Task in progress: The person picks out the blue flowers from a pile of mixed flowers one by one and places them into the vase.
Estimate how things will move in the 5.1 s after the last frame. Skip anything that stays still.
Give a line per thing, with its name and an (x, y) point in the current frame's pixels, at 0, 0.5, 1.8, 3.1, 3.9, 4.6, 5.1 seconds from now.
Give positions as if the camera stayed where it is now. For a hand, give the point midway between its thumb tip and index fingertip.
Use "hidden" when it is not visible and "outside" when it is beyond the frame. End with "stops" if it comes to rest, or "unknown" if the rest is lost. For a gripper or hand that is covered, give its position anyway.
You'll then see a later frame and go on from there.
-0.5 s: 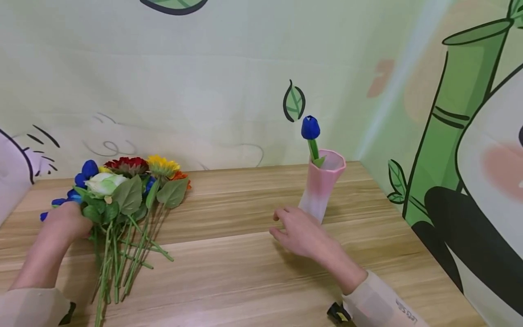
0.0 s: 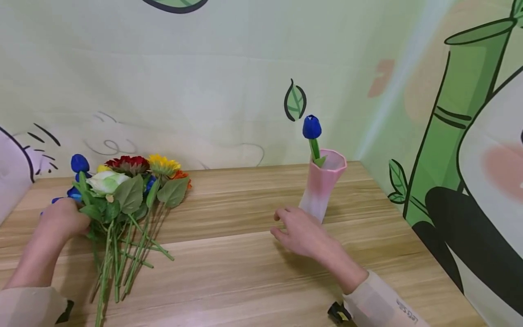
blue tulip: hidden hidden (125, 179) (200, 194) (231, 204) (238, 209) (238, 211)
right hand: (269, 221) (271, 221) (270, 221) (256, 218) (235, 222) stops

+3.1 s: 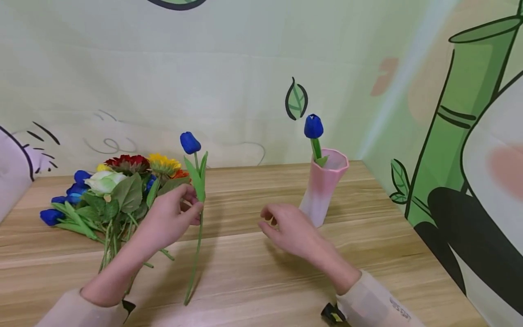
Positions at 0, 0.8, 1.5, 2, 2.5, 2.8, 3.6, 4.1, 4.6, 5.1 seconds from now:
blue tulip: (200, 193) (231, 204) (238, 209) (239, 211) (239, 211) (239, 212) (248, 202) (241, 207) (229, 218) (229, 227)
left hand: (205, 198) (232, 209) (239, 210) (237, 203) (237, 202) (236, 202) (214, 196) (199, 202) (190, 207) (190, 209)
right hand: (256, 218) (236, 222) (237, 222) (237, 223) (238, 219) (238, 219) (249, 207) (251, 208) (248, 209) (247, 210)

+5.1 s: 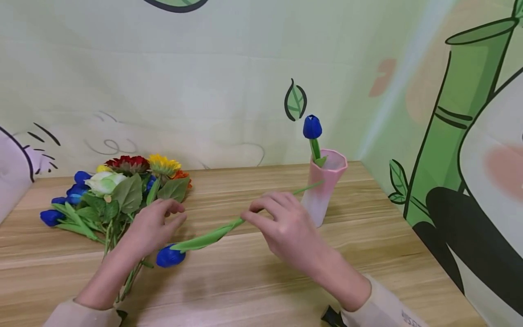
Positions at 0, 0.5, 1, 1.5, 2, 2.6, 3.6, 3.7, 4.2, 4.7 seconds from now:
blue tulip: (229, 227) (238, 216) (261, 182) (283, 160) (298, 149) (308, 153) stops
right hand: (246, 210) (257, 198) (276, 174) (291, 160) (302, 154) (307, 159) (308, 155) (306, 155) stops

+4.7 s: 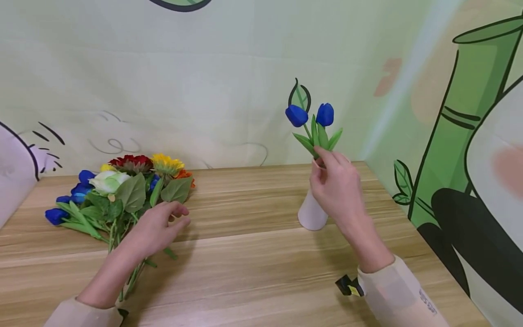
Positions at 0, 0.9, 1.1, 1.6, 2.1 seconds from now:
right hand: (307, 157) (298, 167) (286, 177) (267, 210) (269, 216)

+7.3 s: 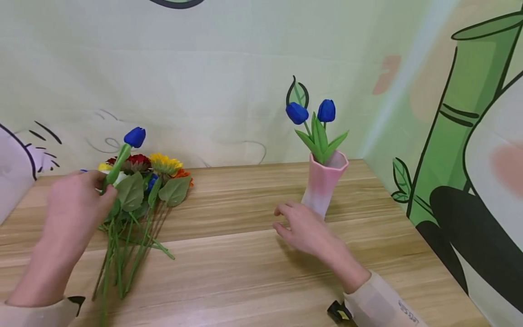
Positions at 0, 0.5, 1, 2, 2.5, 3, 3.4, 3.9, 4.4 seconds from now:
blue tulip: (108, 184) (128, 186) (161, 190) (214, 200) (228, 203) (234, 207) (236, 208) (237, 208) (243, 208)
left hand: (118, 185) (138, 185) (169, 188) (216, 199) (228, 200) (233, 201) stops
right hand: (271, 216) (271, 216) (269, 217) (251, 222) (236, 226) (235, 226) (236, 224) (237, 221) (242, 218)

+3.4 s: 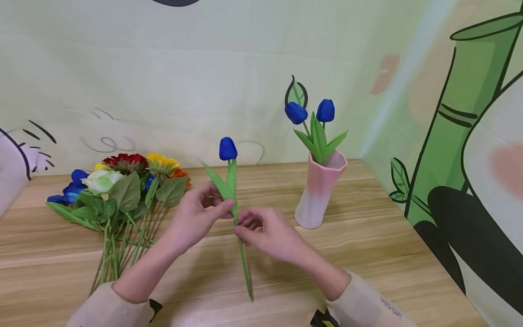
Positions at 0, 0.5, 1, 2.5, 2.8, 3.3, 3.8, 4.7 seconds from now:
blue tulip: (234, 208) (235, 208) (241, 208) (259, 194) (261, 194) (261, 190) (264, 186) (236, 195)
left hand: (233, 197) (234, 197) (232, 198) (192, 240) (191, 241) stops
right hand: (235, 224) (235, 221) (240, 219) (257, 205) (259, 204) (259, 200) (263, 197) (251, 194)

